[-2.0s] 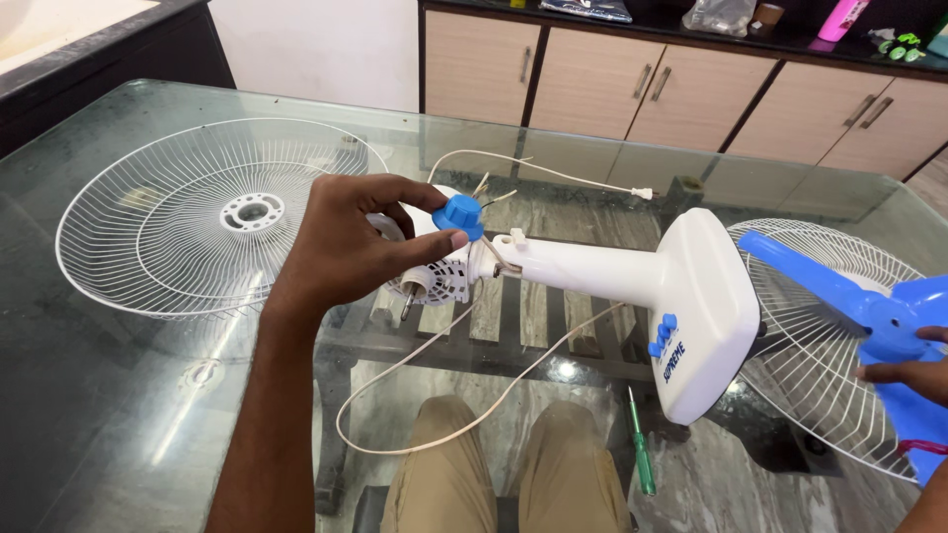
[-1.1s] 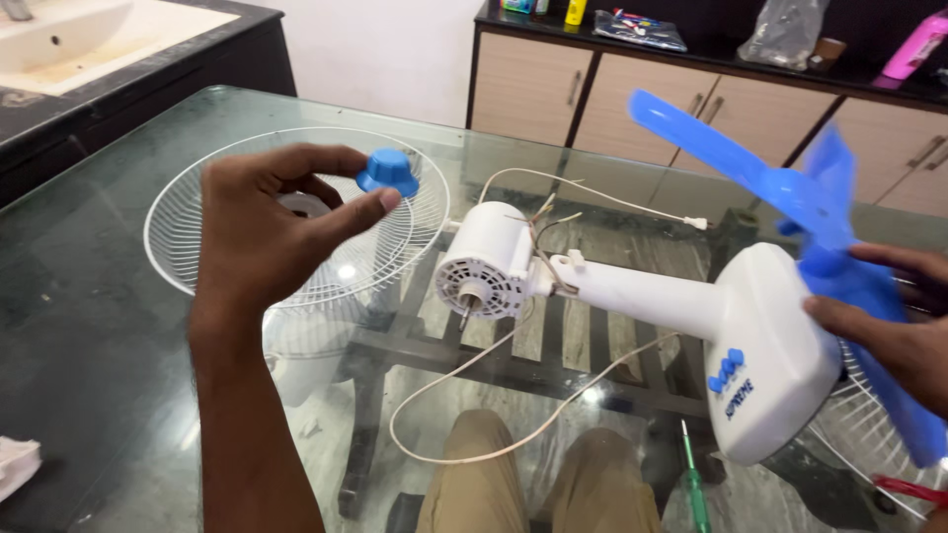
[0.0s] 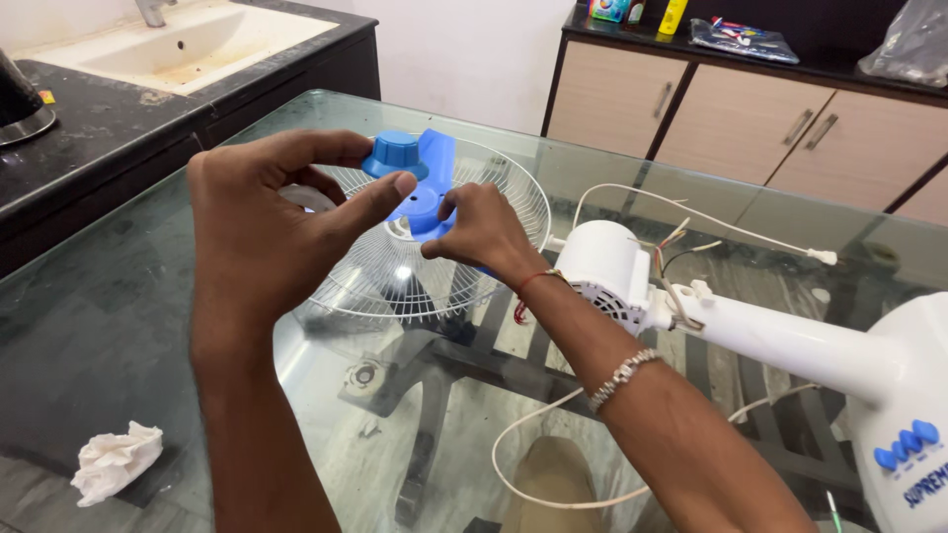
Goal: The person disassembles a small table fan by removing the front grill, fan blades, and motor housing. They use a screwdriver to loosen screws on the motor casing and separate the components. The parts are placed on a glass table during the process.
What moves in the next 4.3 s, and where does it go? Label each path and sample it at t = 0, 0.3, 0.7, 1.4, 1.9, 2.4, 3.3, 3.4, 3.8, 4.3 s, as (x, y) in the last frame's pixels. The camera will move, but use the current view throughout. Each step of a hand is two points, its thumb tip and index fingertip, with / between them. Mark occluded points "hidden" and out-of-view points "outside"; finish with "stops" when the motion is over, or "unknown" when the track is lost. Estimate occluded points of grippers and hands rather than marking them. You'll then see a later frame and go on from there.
blue three-blade fan propeller: (424, 204) (422, 217) (422, 234) (416, 239) (402, 229) stops
blue blade cap knob: (396, 154) (403, 160) (425, 169) (407, 207) (445, 238) (471, 246) (473, 251) (472, 248) (460, 238) (409, 204)
white plastic ring nut: (304, 198) (313, 203) (341, 207) hidden hidden (364, 303) (357, 304) stops
left hand: (402, 177)/(367, 145) (409, 179)/(379, 151) (427, 189)/(406, 162) (416, 226)/(389, 201) (428, 257)/(420, 231) (369, 277)/(381, 248) (384, 303)/(375, 263) (392, 289)/(379, 252) (373, 177)/(361, 173) (331, 169)/(324, 169)
right hand: (430, 252)/(447, 225) (427, 256)/(440, 232) (423, 273)/(439, 246) (441, 297)/(447, 272) (435, 257)/(425, 225) (458, 258)/(453, 233) (456, 262)/(458, 234) (459, 255)/(462, 226) (444, 244)/(454, 225) (411, 206)/(401, 181)

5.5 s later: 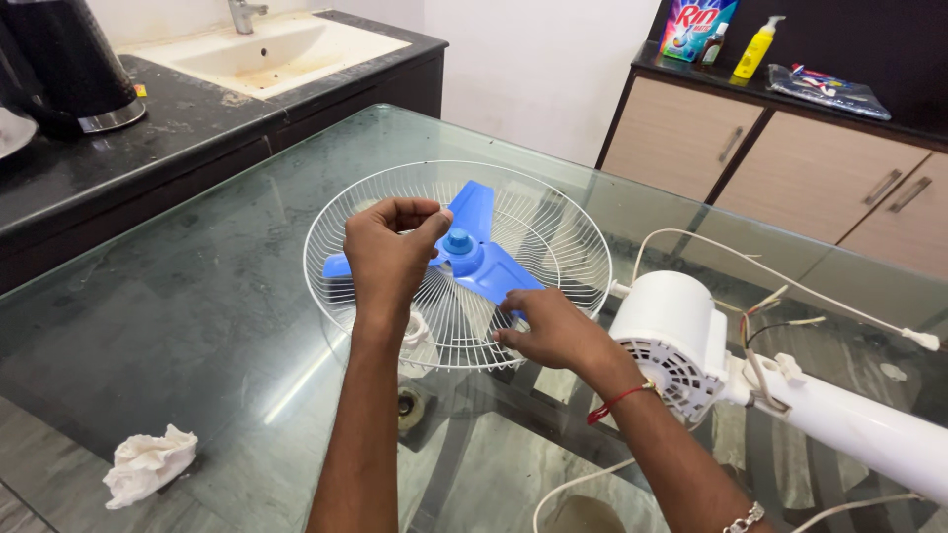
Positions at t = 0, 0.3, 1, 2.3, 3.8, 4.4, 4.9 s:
white fan body with motor, base and cord: (859, 429) (859, 429) (859, 429) (859, 429) (869, 395) (885, 394) (901, 402)
left hand: (447, 212)/(437, 209) (461, 217)/(450, 212) (542, 244)/(532, 235) (647, 408)/(632, 305) (632, 423)/(648, 319) (643, 422)/(656, 328) (669, 421)/(674, 351)
right hand: (496, 337)/(501, 311) (518, 329)/(517, 300) (736, 386)/(744, 367) outside outside outside outside

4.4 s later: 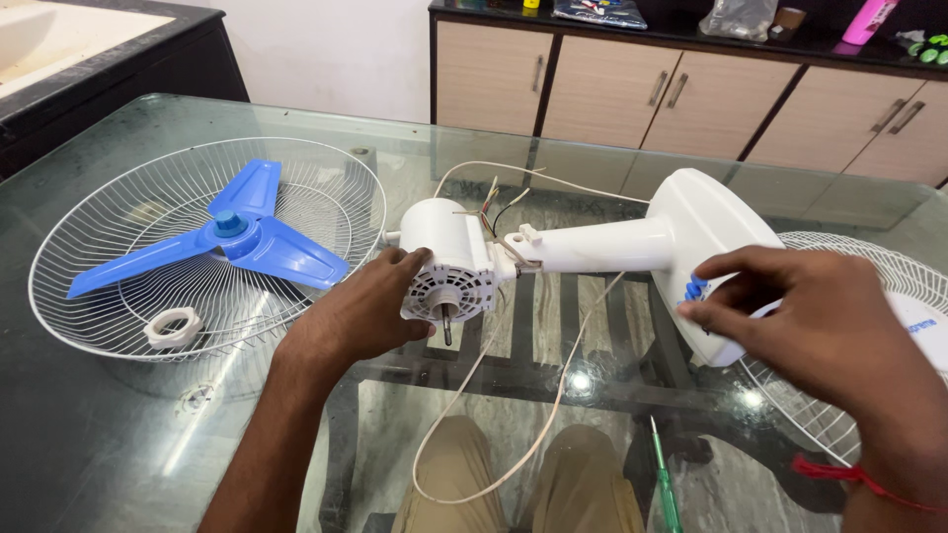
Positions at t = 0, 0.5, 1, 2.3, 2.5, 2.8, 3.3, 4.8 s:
green screwdriver: (664, 481) (664, 481) (665, 436) (568, 298) (614, 276) (601, 260) (591, 284) (622, 247)
left hand: (429, 334)/(426, 248) (438, 324)/(437, 263) (446, 329)/(448, 276) (544, 347)/(530, 327) (476, 306)/(457, 262) (439, 299)/(405, 258) (437, 296)/(408, 282) (430, 313)/(405, 317)
right hand: (691, 312)/(707, 282) (637, 424)/(662, 396) (630, 382)/(624, 363) (572, 296)/(557, 280) (606, 270)/(590, 260) (598, 275)/(588, 255) (597, 300)/(591, 297) (632, 250)/(636, 230)

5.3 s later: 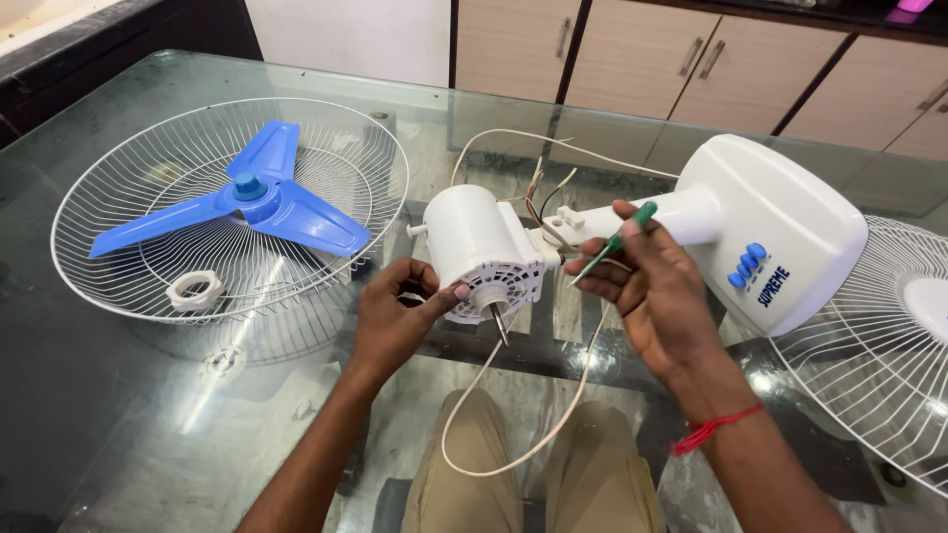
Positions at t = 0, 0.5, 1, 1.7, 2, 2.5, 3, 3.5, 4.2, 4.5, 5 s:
white fan body with motor, base and cord: (640, 221) (638, 227) (628, 229) (628, 231) (633, 236) (630, 234) (626, 234) (625, 236) (616, 237) stops
green screwdriver: (616, 241) (545, 180) (532, 191) (535, 197) (530, 202) (526, 204) (522, 200) (521, 199) (505, 199) stops
left hand: (462, 292)/(436, 289) (464, 294)/(438, 291) (468, 291)/(436, 286) (476, 300)/(440, 309) (475, 316)/(434, 321) (488, 304)/(470, 273) (487, 299)/(475, 271) (488, 300)/(476, 272) (490, 300)/(477, 272) (492, 298)/(475, 273) (491, 297)/(451, 289)
right hand: (629, 228)/(613, 208) (517, 197)/(560, 139) (507, 216)/(555, 131) (508, 218)/(559, 134) (507, 230)/(544, 139) (501, 226)/(536, 143) (494, 225)/(536, 139) (493, 242)/(540, 138) (489, 234)/(519, 144) stops

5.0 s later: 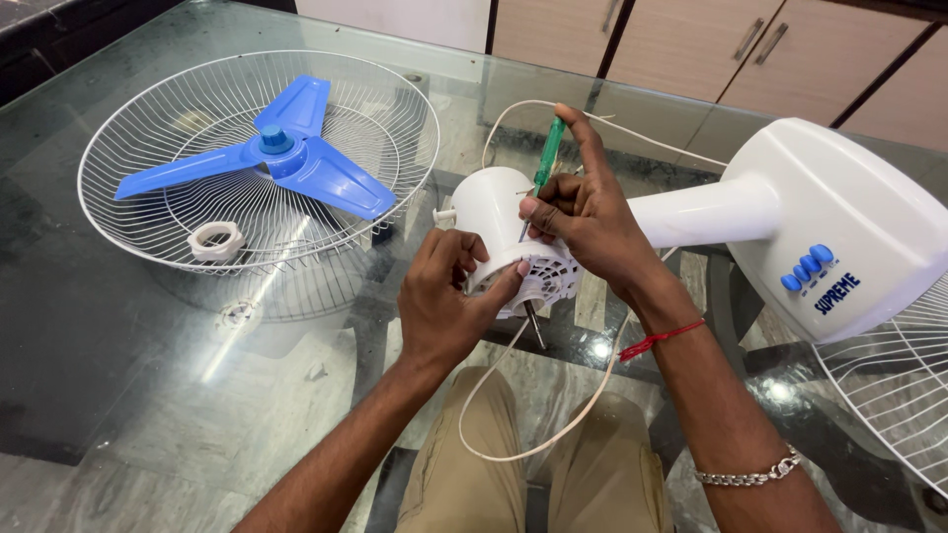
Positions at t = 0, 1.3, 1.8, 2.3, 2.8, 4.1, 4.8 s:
white fan body with motor, base and cord: (667, 218) (672, 216) (678, 210) (670, 216) (676, 218) (690, 211) (683, 213)
green screwdriver: (545, 167) (558, 242) (591, 205) (567, 333) (563, 333) (620, 211) (559, 165)
left hand: (522, 273)/(480, 261) (524, 271)/(493, 200) (527, 272)/(510, 209) (521, 274)/(508, 206) (524, 273)/(525, 216) (525, 269)/(528, 228) (523, 267)/(498, 225)
right hand: (520, 206)/(565, 108) (551, 275)/(549, 214) (569, 236)/(575, 223) (541, 319)/(560, 310) (537, 319)/(560, 317) (574, 225)/(581, 214) (537, 184)/(577, 109)

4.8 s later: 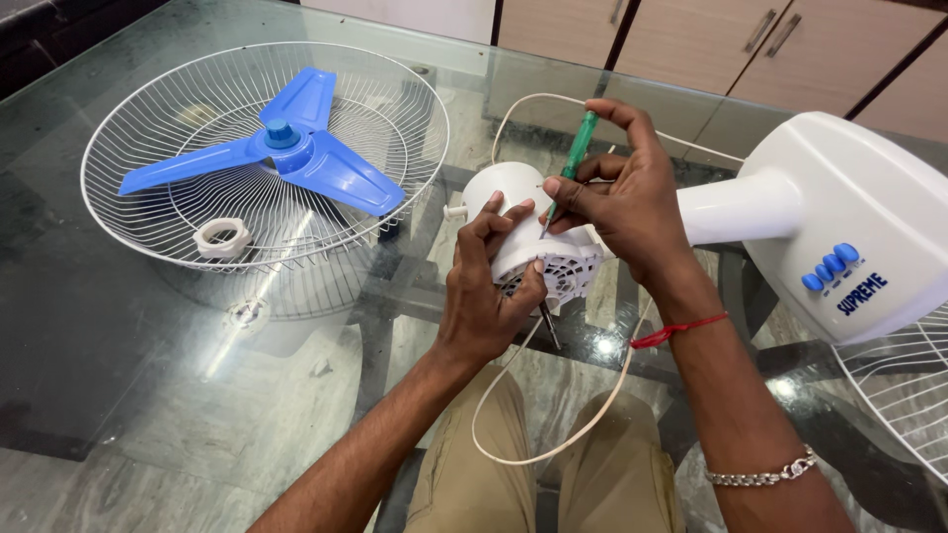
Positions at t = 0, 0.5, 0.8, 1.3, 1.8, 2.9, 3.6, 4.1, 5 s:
white fan body with motor, base and cord: (699, 212) (690, 212) (689, 215) (686, 216) (685, 216) (679, 223) stops
green screwdriver: (572, 163) (547, 166) (536, 174) (542, 169) (532, 175) (529, 158) (532, 181) (542, 155) (532, 180)
left hand: (534, 266)/(508, 224) (532, 265)/(507, 230) (535, 266)/(505, 231) (533, 266)/(503, 230) (528, 265)/(499, 229) (526, 268)/(488, 221) (525, 271)/(506, 227) (524, 269)/(503, 209) (528, 268)/(507, 213)
right hand: (549, 182)/(590, 105) (533, 187)/(551, 117) (526, 191)/(534, 130) (525, 188)/(541, 121) (521, 191)/(536, 126) (516, 171)/(532, 104) (523, 193)/(530, 146) (529, 168)/(543, 102) (522, 191)/(524, 149)

